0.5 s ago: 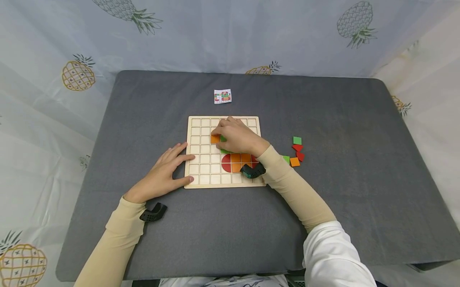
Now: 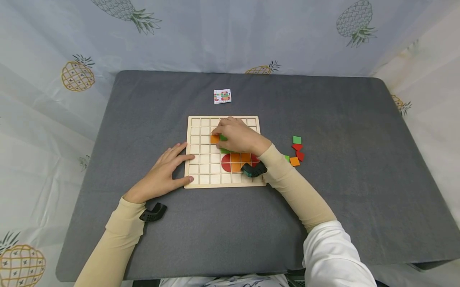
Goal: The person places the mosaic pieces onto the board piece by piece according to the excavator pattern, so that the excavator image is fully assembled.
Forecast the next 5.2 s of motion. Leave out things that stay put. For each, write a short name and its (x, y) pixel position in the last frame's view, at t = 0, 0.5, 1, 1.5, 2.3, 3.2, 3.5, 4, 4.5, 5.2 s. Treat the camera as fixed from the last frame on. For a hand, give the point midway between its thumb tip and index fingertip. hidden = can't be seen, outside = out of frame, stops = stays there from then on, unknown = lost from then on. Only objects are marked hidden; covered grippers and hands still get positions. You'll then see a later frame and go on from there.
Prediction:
teal green square tile: (297, 140) (297, 140) (297, 140) (297, 140) (297, 140) (297, 140) (297, 140) (293, 138) (289, 136) (249, 115)
red quarter-circle tile: (298, 147) (298, 147) (298, 147) (298, 147) (295, 148) (277, 127) (274, 132) (278, 142) stops
right hand: (213, 139) (241, 114) (290, 117) (301, 140) (296, 147) (280, 129) (278, 132) (286, 138) (290, 137) (247, 118)

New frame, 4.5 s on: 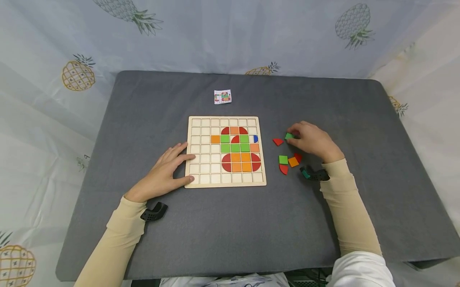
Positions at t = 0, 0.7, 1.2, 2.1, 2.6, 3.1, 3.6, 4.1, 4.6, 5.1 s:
teal green square tile: (289, 136) (250, 116) (215, 121) (205, 138) stops
right hand: (290, 138) (247, 118) (213, 123) (201, 139) (202, 142) (207, 134) (248, 125) (278, 127) (281, 139) (278, 142)

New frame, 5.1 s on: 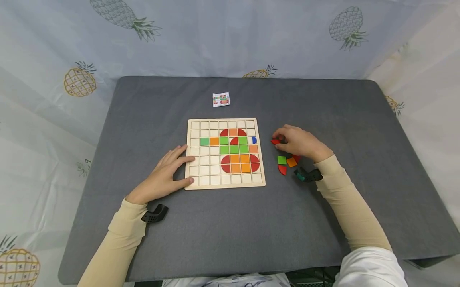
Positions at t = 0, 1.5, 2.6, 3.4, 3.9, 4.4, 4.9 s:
red quarter-circle tile: (275, 141) (198, 135) (194, 143) stops
right hand: (276, 143) (196, 135) (192, 145) (197, 138) (228, 139) (271, 140) (284, 149)

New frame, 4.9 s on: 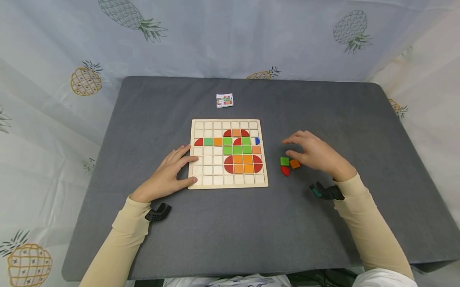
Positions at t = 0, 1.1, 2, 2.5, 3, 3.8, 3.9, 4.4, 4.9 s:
lime green square tile: (285, 161) (285, 161) (268, 129) (227, 123) (205, 134) (197, 150) stops
right hand: (287, 150) (290, 160) (273, 132) (231, 124) (205, 133) (195, 146) (195, 147) (196, 148) (203, 138)

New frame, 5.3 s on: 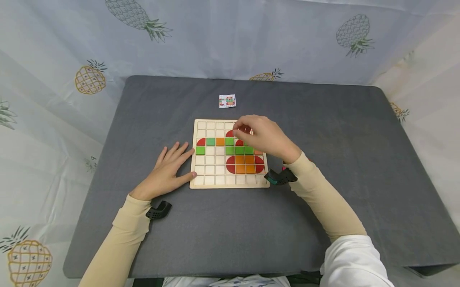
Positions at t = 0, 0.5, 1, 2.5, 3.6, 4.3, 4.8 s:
orange square tile: (295, 161) (295, 161) (295, 161) (270, 133) (226, 125) (202, 144) (197, 156)
right hand: (234, 134) (287, 130) (298, 150) (269, 136) (224, 128) (202, 147) (199, 160)

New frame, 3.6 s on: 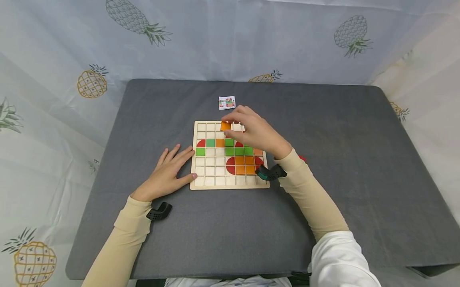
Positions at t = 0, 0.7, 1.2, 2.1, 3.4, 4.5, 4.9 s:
orange square tile: (226, 126) (202, 145) (197, 157) (198, 160) stops
red quarter-circle tile: (303, 159) (303, 159) (303, 159) (303, 159) (303, 159) (300, 157) (294, 157)
right hand: (223, 129) (202, 149) (199, 161) (197, 163) (278, 142) (301, 161) (294, 159)

